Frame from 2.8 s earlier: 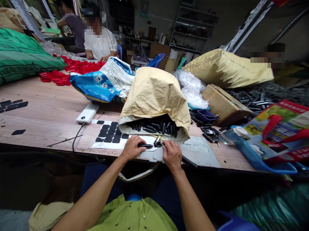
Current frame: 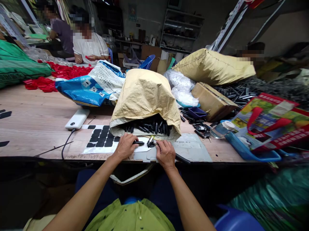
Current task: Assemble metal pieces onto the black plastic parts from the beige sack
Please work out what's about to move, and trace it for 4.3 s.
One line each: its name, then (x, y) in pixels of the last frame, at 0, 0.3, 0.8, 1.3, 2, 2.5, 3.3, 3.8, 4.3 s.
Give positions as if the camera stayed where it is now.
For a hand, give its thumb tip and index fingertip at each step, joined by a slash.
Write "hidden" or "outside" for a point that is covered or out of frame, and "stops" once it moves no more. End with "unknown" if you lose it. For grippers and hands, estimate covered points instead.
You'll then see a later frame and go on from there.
small hammer with black handle: (152, 142) (152, 139) (147, 142) (145, 140) (152, 142) stops
left hand: (137, 144)/(138, 142) (139, 146)/(139, 143) (140, 147)/(140, 143) (139, 147)/(140, 144) (138, 142)/(139, 144) (136, 139)/(136, 146) (126, 171)/(126, 173) (135, 144)/(133, 144) (133, 134)/(130, 134)
right hand: (158, 145)/(156, 142) (159, 143)/(155, 139) (153, 147)/(149, 142) (151, 145)/(148, 140) (158, 145)/(156, 141) stops

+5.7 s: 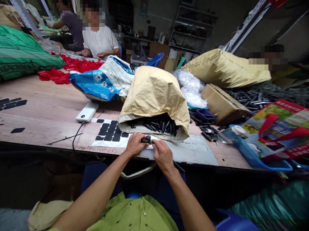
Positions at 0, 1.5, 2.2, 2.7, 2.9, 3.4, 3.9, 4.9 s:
small hammer with black handle: (149, 139) (160, 139) (160, 139) (160, 139) (160, 139) (160, 139) (161, 139) (152, 138)
black plastic part: (144, 141) (147, 143) (141, 169) hidden hidden hidden hidden hidden
left hand: (148, 144)/(147, 140) (148, 144)/(148, 142) (139, 167)/(141, 166) (139, 163)/(137, 166) (146, 134)/(146, 132) (148, 132)/(147, 130) (147, 143)/(146, 140) (148, 143)/(147, 140)
right hand: (155, 144)/(152, 139) (166, 143)/(164, 140) (166, 144)/(165, 140) (166, 144)/(165, 140) (166, 144)/(165, 140) (166, 144)/(165, 141) (167, 143)/(165, 140) (158, 142)/(155, 138)

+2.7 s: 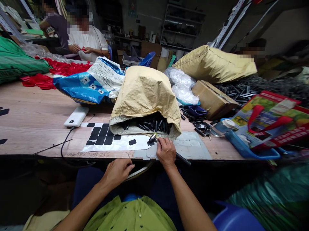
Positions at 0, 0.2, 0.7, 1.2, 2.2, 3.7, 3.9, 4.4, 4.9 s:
small hammer with black handle: (153, 139) (153, 139) (153, 139) (154, 138) (145, 138) (152, 139) stops
black plastic part: hidden hidden hidden (141, 142) (139, 141) (141, 137) (136, 157) hidden hidden
left hand: (132, 164)/(130, 167) (137, 134)/(139, 133) (141, 132)/(140, 130) (140, 144)/(140, 141) (141, 144)/(140, 141) (137, 136)/(136, 141) (133, 159)/(134, 157) (126, 168)/(126, 169) (131, 125)/(127, 124)
right hand: (159, 142)/(158, 138) (159, 142)/(158, 139) (159, 143)/(158, 139) (160, 142)/(158, 139) (150, 142)/(147, 138) (158, 142)/(157, 139) stops

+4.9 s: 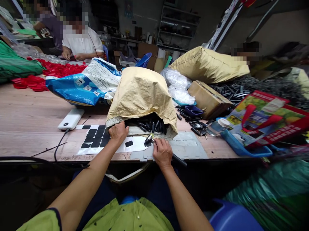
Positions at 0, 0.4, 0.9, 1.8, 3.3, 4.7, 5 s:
small hammer with black handle: (150, 139) (150, 139) (150, 140) (138, 142) (146, 140) stops
black plastic part: hidden (130, 135) (135, 144) (133, 144) (135, 145) hidden hidden
left hand: (128, 126)/(123, 125) (131, 137)/(130, 135) (136, 146)/(136, 143) (137, 147)/(136, 144) (135, 147)/(136, 144) (118, 174)/(118, 172) (124, 133)/(120, 131)
right hand: (156, 143)/(154, 139) (155, 143)/(154, 139) (156, 143)/(154, 139) (144, 146)/(140, 142) (152, 143)/(151, 140) stops

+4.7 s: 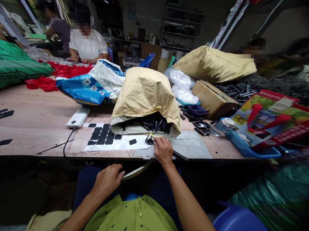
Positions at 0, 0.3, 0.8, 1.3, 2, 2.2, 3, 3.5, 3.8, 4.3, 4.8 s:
small hammer with black handle: (150, 139) (150, 139) (150, 139) (150, 139) (143, 137) (139, 140) (147, 138) stops
black plastic part: hidden hidden (129, 129) (136, 142) (138, 143) (135, 142) (139, 140) (138, 140) stops
left hand: (122, 171)/(122, 169) (128, 132)/(124, 130) (130, 133)/(128, 132) (138, 144)/(137, 141) (138, 145)/(138, 141) (139, 145)/(138, 141) (136, 139)/(137, 143) (135, 138)/(134, 145) stops
right hand: (155, 142)/(154, 139) (156, 142)/(155, 139) (156, 142)/(154, 139) (156, 142)/(154, 139) (149, 142)/(146, 138) (145, 143)/(142, 140) (153, 141)/(152, 138) stops

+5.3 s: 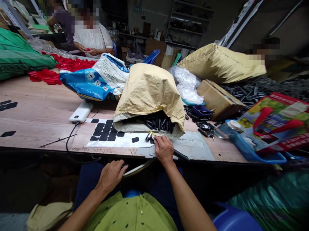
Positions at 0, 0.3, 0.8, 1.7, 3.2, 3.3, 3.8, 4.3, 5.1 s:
black plastic part: hidden hidden hidden (140, 139) (140, 141) (140, 142) (139, 142) (140, 155) hidden
left hand: (126, 166)/(124, 167) (123, 167)/(121, 170) (127, 121)/(124, 121) (139, 141)/(139, 138) (137, 143)/(138, 140) (137, 143)/(138, 140) (136, 144)/(138, 141) (137, 156)/(138, 153) (126, 166)/(124, 168)

